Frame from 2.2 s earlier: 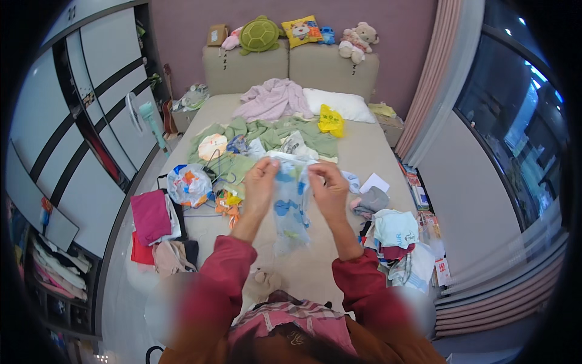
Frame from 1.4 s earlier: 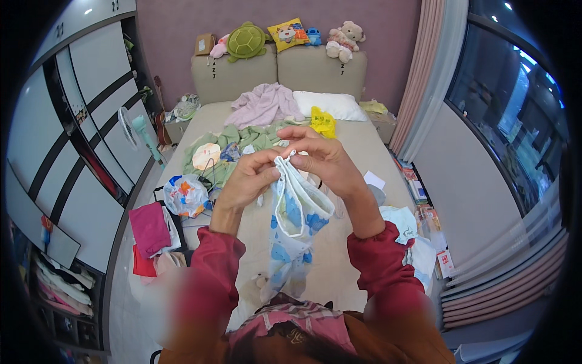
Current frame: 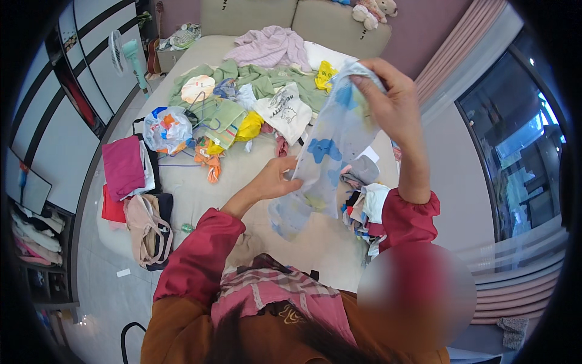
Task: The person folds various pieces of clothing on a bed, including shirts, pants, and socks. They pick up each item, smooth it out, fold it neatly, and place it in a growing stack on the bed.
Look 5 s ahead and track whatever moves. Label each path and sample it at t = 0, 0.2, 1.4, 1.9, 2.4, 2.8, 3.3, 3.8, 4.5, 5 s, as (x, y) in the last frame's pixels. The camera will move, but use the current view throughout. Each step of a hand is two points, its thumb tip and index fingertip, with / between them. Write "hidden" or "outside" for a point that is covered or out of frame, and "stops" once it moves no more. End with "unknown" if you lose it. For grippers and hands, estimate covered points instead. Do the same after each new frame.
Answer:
white pants with blue cloud print: (326, 150) (331, 157) (269, 216) (264, 208) (263, 214) (267, 206) (268, 218) (288, 214) (298, 222) (289, 224)
left hand: (300, 183)/(310, 170) (282, 186)/(286, 179) (243, 233)/(247, 230) (233, 225)/(231, 214) (214, 222)/(211, 215) (203, 213)/(197, 204) (212, 208)/(201, 208) (270, 223)/(272, 213) (299, 231)/(299, 222) (281, 224)/(278, 220)
right hand: (358, 78)/(357, 71) (379, 99)/(378, 94) (318, 246)/(314, 243) (270, 173)/(274, 163) (283, 165)/(287, 156) (290, 185)/(286, 177) (298, 232)/(291, 220) (283, 257)/(278, 249) (306, 231)/(304, 231) (296, 227)/(309, 227)

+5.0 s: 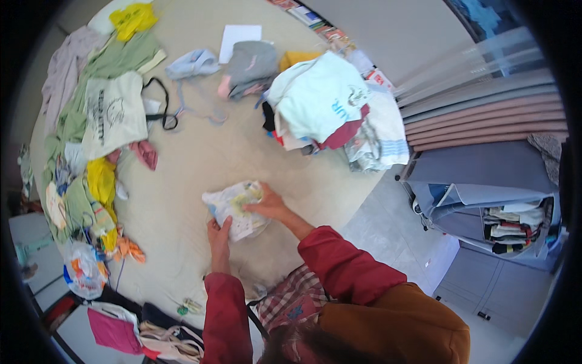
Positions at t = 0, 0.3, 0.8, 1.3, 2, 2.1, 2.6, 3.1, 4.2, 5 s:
white pants with blue cloud print: (236, 207) (251, 224) (312, 81) (319, 87) (337, 85) stops
orange T-shirt: (127, 248) (127, 248) (127, 248) (127, 248) (260, 234) (255, 230) (244, 222) (244, 220) (226, 231) (234, 235)
left hand: (230, 219)/(224, 214) (251, 228)/(245, 217) (305, 133)/(281, 107) (167, 257)/(164, 258) (278, 264)/(280, 257) (265, 273)/(267, 266) (218, 282)/(217, 281) (219, 288)/(215, 283) (233, 295)/(231, 292) (209, 304)/(213, 296)
right hand: (245, 208)/(260, 185) (258, 222)/(256, 209) (347, 76)/(340, 51) (329, 84)/(323, 68) (246, 227)/(246, 215) (246, 225)/(243, 214) (290, 222)/(285, 217) (224, 250)/(209, 249) (266, 262)/(253, 262) (247, 255)/(237, 253)

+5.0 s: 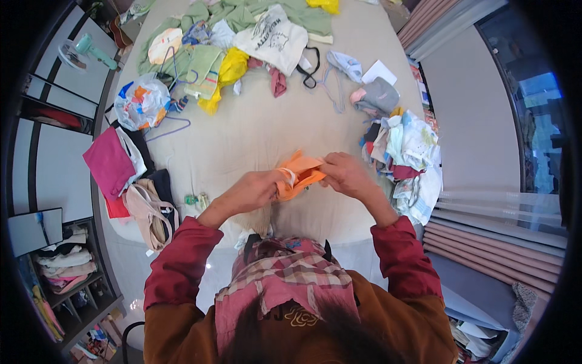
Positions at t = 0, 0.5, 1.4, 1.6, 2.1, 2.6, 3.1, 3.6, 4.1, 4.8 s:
orange T-shirt: (299, 174) (289, 164) (263, 126) (261, 143) (251, 104) (290, 126) (287, 127) (277, 112) (254, 125) (272, 107)
left hand: (272, 187)/(282, 184) (303, 255)/(313, 242) (225, 117)/(257, 110) (212, 88)/(253, 82) (244, 101)/(255, 91) (212, 114)/(271, 90) (262, 171)/(261, 141) (183, 125)/(182, 115) (189, 147)/(165, 141) (217, 141)/(217, 138)
right hand: (326, 176)/(324, 169) (274, 115)/(269, 116) (301, 79)/(289, 67) (316, 96)/(311, 82) (292, 113)/(292, 114) (351, 85)/(361, 65) (331, 98)/(321, 84) (350, 80)/(354, 73) (350, 77)/(348, 70) (345, 107)/(344, 104)

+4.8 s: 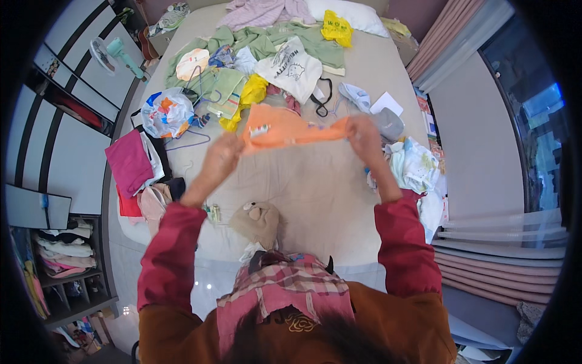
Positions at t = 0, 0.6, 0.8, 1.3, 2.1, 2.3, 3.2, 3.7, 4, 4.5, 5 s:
orange T-shirt: (286, 130) (280, 183) (280, 182) (283, 178) (301, 184) (301, 182) (301, 186) (300, 182) (303, 176) (301, 162) (308, 167)
left hand: (236, 153)/(236, 151) (245, 220)/(249, 217) (244, 215)/(245, 214) (237, 201)/(239, 201) (313, 230)/(315, 226) (311, 235)/(315, 231) (286, 233)/(294, 224) (288, 229)/(292, 225) (290, 209)/(293, 209) (270, 165)/(268, 167) (300, 192)/(301, 194)
right hand: (350, 131)/(349, 128) (317, 223)/(314, 220) (316, 221)/(313, 219) (312, 225)/(308, 222) (318, 232)/(317, 226) (325, 225)/(329, 221) (324, 212)/(329, 209) (314, 217)/(309, 204) (311, 209)/(309, 203) (318, 168)/(324, 167) (320, 174)/(323, 169)

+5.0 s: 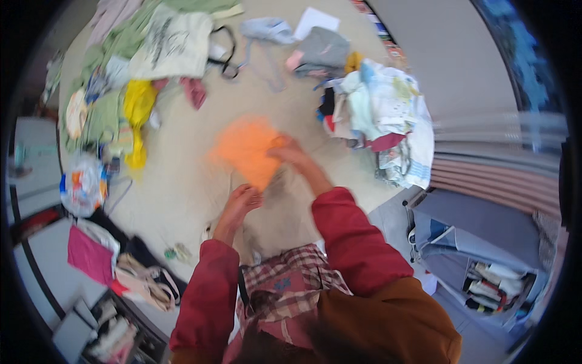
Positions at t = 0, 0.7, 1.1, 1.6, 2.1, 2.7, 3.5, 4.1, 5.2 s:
orange T-shirt: (248, 150) (308, 149) stops
beige knit hat: (246, 241) (233, 235) (150, 217) (120, 209) stops
green towel with stripes: (105, 122) (105, 122) (105, 122) (109, 121) (123, 154) (136, 213) (241, 209) (361, 238) (420, 157)
left hand: (253, 188)/(256, 188) (228, 227)/(220, 226) (141, 230)/(144, 225) (117, 106)/(115, 91) (108, 185)/(106, 170) (117, 206)/(124, 194) (199, 215)/(185, 209) (251, 233)/(257, 232) (211, 214)/(213, 215)
right hand: (267, 153)/(270, 141) (253, 224)/(253, 203) (245, 165)/(247, 156) (244, 159)/(247, 146) (232, 157)/(234, 146) (261, 192)/(258, 184) (281, 223)/(288, 205) (390, 232)/(382, 210) (387, 195)/(384, 195)

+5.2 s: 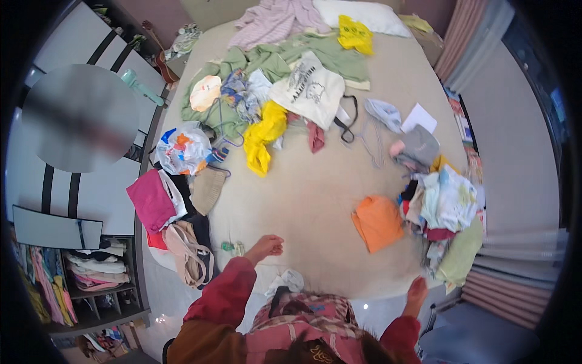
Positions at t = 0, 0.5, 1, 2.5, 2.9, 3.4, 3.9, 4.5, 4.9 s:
yellow garment: (264, 135) (261, 137) (307, 176) stops
plain white garment: (259, 86) (259, 86) (255, 98) (273, 190) stops
blue and yellow patterned garment: (239, 94) (239, 94) (233, 98) (270, 249) (230, 215) (181, 203) (293, 254) (291, 276) (285, 292)
left hand: (281, 239)/(282, 241) (265, 164)/(257, 152) (254, 129)/(248, 122) (262, 228)/(264, 225) (204, 221)/(213, 210) (94, 220)/(102, 191) (243, 280)/(242, 274) (284, 266)/(295, 254) (287, 270)/(291, 267)
right hand: (424, 280)/(422, 279) (331, 274)/(330, 268) (325, 207)/(335, 202) (294, 269)/(294, 251) (263, 237)/(258, 210) (248, 221)/(234, 218) (348, 250)/(347, 241) (335, 283)/(318, 282) (331, 293)/(318, 293)

